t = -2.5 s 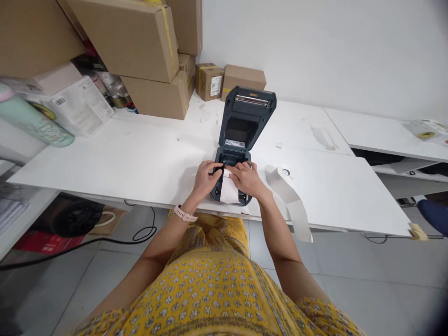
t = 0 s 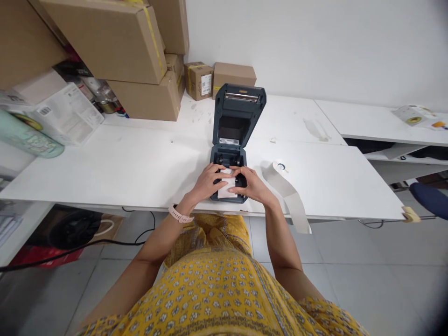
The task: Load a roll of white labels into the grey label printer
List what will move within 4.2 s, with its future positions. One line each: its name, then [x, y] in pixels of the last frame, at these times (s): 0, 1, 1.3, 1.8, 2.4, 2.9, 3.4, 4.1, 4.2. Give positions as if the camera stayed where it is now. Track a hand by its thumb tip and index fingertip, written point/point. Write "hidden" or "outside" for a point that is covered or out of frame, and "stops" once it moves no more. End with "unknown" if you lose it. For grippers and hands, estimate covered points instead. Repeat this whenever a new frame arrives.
grey label printer: [232, 147] [231, 166] [230, 172] [230, 171] [229, 171] [229, 171] [233, 165] [233, 146] [233, 146]
left hand: [226, 181]/[231, 179] [229, 222]/[236, 215] [212, 204]/[214, 197] [219, 180]/[215, 169] [234, 202]/[235, 213] [207, 194]/[209, 205] [198, 153]/[206, 143] [218, 168]/[214, 153] [217, 168]/[215, 152]
right hand: [228, 190]/[232, 178] [262, 154]/[250, 147] [241, 185]/[250, 170] [240, 185]/[251, 171] [243, 187]/[238, 175] [231, 185]/[229, 182] [262, 169]/[265, 144] [232, 162]/[224, 160] [228, 169]/[222, 167]

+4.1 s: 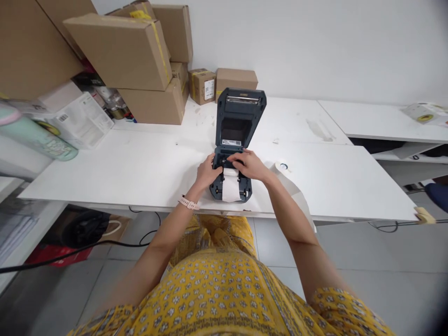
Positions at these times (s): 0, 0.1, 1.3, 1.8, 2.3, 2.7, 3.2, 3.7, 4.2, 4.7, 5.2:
small, nearly used-up label roll: [231, 173] [230, 172] [257, 169] stops
large white label roll: [281, 171] [281, 171] [281, 171] [284, 170] [242, 157] [228, 160] [228, 166] [232, 208] stops
left hand: [220, 168]/[217, 154] [220, 169]/[218, 153] [214, 168]/[215, 152] [214, 168]/[215, 152] [214, 168]/[213, 153] [214, 168]/[213, 153] [214, 168]/[214, 153] [215, 168]/[217, 156] [217, 169]/[216, 158] [224, 180]/[216, 162] [224, 190]/[207, 175]
right hand: [234, 162]/[226, 160] [231, 169]/[224, 167] [260, 175]/[251, 172] [284, 179]/[276, 165] [250, 173]/[247, 158] [234, 172]/[229, 156] [228, 174]/[224, 160] [222, 203]/[221, 186] [222, 204]/[221, 188] [226, 205]/[222, 189] [271, 85]/[253, 88]

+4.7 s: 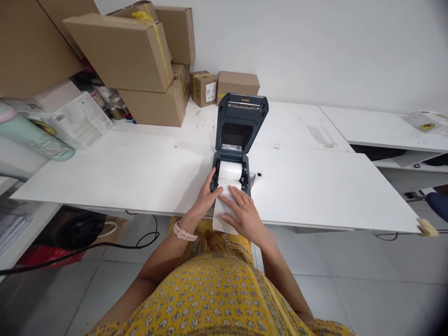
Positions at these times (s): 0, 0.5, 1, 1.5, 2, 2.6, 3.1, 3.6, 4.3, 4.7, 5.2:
grey label printer: [234, 151] [233, 152] [232, 178] [232, 178] [232, 177] [232, 177] [232, 177] [233, 176] [234, 153] stops
large white label roll: [230, 171] [230, 171] [230, 171] [230, 171] [230, 171] [230, 171] [230, 171] [230, 171] [230, 171] [230, 171] [275, 173]
left hand: [223, 186]/[215, 167] [223, 197]/[206, 180] [213, 200]/[202, 179] [221, 189]/[215, 177] [224, 219]/[223, 218] [217, 212]/[215, 217] [213, 195]/[208, 180] [211, 194]/[209, 177] [215, 175]/[214, 164] [215, 176]/[215, 172] [214, 175]/[215, 171]
right hand: [224, 213]/[221, 196] [274, 91]/[255, 93] [249, 198]/[244, 192] [253, 204]/[241, 194] [256, 201]/[243, 194] [239, 193]/[232, 187] [233, 196]/[232, 188] [249, 202]/[253, 181] [249, 109]/[261, 86] [226, 180]/[222, 159] [273, 187]/[266, 148]

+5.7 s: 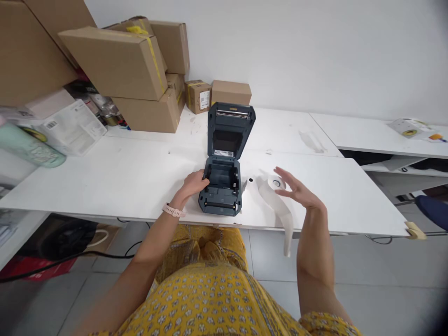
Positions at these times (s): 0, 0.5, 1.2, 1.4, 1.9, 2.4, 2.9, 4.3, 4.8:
small, nearly used-up label roll: [250, 181] [247, 180] [218, 182] [218, 183] [219, 184] [218, 185] [218, 185] [223, 183] [222, 182]
left hand: [205, 181]/[207, 176] [206, 181]/[207, 177] [207, 181]/[206, 169] [207, 180]/[205, 167] [208, 179]/[209, 173] [209, 179]/[218, 180] [213, 187]/[219, 180] [222, 196]/[219, 179] [221, 199]/[220, 179]
right hand: [277, 188]/[275, 169] [248, 186]/[246, 180] [217, 185]/[213, 179] [218, 185]/[213, 179] [222, 186]/[217, 182] [223, 188]/[217, 189] [221, 191]/[216, 191] [230, 173]/[236, 159] [232, 172]/[235, 158]

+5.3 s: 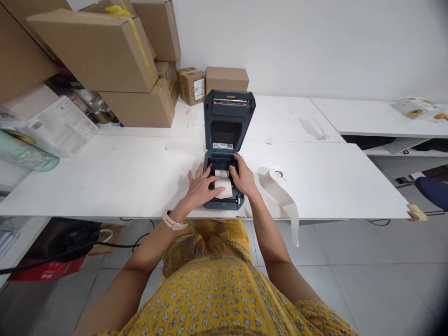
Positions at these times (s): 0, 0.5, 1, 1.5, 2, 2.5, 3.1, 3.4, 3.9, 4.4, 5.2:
grey label printer: [226, 150] [226, 150] [226, 150] [226, 150] [226, 150] [226, 150] [222, 177] stops
left hand: [223, 189]/[221, 180] [225, 195]/[231, 187] [228, 209]/[234, 196] [220, 208]/[230, 199] [217, 208]/[229, 199] [217, 208]/[229, 201] [212, 221]/[215, 214] [212, 192]/[203, 177] [204, 209]/[203, 210] [229, 211]/[229, 222] [200, 188]/[201, 172]
right hand: [232, 167]/[232, 154] [231, 166]/[231, 156] [231, 166]/[231, 156] [231, 167]/[231, 158] [229, 167]/[231, 158] [250, 135]/[262, 118] [241, 187]/[234, 180] [236, 195]/[247, 178] [235, 195]/[244, 179] [235, 196]/[245, 178] [248, 193]/[246, 176]

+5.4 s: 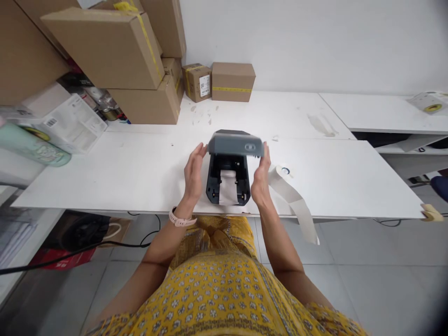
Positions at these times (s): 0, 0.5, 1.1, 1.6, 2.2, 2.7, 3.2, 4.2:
grey label printer: [231, 164] [231, 146] stops
small, nearly used-up label roll: [228, 175] [228, 175] [229, 173] [235, 174] [264, 158] [264, 162] stops
large white label roll: [283, 175] [283, 175] [283, 175] [283, 175] [283, 175] [286, 175] [265, 172] [228, 166]
left hand: [200, 158]/[204, 146] [218, 170]/[212, 156] [211, 170]/[204, 150] [211, 170]/[205, 151] [211, 169]/[207, 153] [211, 170]/[209, 153] stops
right hand: [258, 167]/[262, 143] [250, 123]/[257, 105] [227, 169]/[214, 156] [236, 177]/[219, 152] [267, 164]/[254, 154] [290, 185]/[279, 168] unknown

